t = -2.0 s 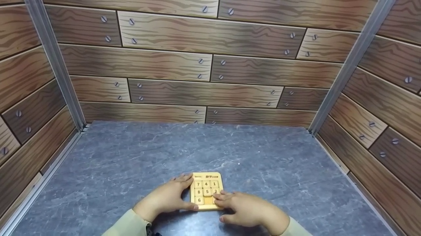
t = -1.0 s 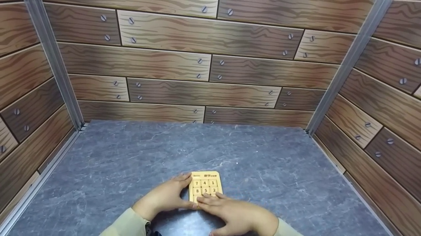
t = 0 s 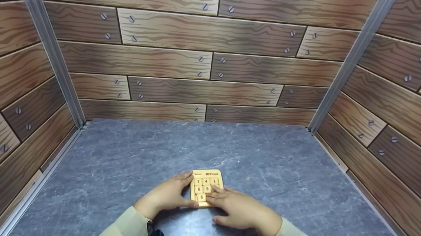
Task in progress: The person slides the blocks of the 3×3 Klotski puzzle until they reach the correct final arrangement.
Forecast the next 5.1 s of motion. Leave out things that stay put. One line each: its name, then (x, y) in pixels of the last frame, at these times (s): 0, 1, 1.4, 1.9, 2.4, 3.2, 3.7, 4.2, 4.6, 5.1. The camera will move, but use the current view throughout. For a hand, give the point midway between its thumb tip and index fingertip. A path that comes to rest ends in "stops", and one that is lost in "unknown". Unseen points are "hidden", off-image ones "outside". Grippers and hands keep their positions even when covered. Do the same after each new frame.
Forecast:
right hand: (214, 210) (214, 211) (214, 207) (205, 199) (205, 207) (201, 187) (201, 195) (202, 197) (211, 187) (206, 192)

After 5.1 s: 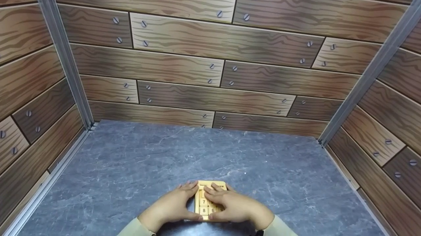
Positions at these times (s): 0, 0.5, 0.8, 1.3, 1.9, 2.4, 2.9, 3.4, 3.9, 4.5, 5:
right hand: (211, 205) (214, 202) (224, 201) (228, 202) (219, 203) (226, 207) (226, 212) (225, 207) (225, 208) (227, 227) (228, 222)

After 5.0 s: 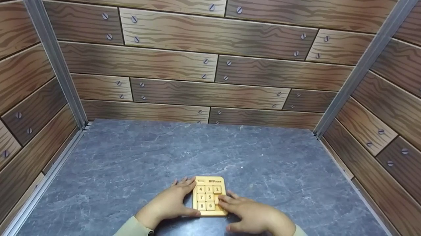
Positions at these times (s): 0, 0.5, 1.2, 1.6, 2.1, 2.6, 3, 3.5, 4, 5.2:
wooden number 8 tile: (202, 206) (202, 206) (202, 206) (202, 206) (202, 206) (201, 206) (210, 206) hidden hidden (211, 206)
right hand: (226, 216) (224, 212) (217, 219) (225, 220) (219, 214) (209, 215) (218, 214) (215, 210) (210, 209) (210, 209)

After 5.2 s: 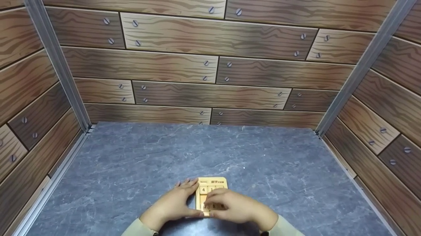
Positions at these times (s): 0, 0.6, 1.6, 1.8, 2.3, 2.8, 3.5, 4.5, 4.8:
right hand: (213, 210) (213, 201) (218, 200) (221, 199) (214, 205) (220, 199) (224, 200) (227, 209) (227, 206)

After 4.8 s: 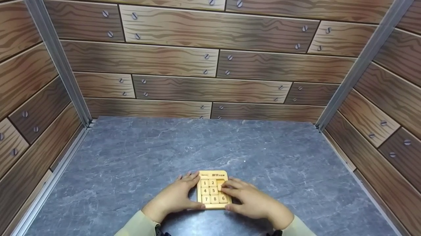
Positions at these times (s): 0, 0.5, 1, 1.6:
right hand: (227, 198) (228, 195) (232, 209) (231, 215)

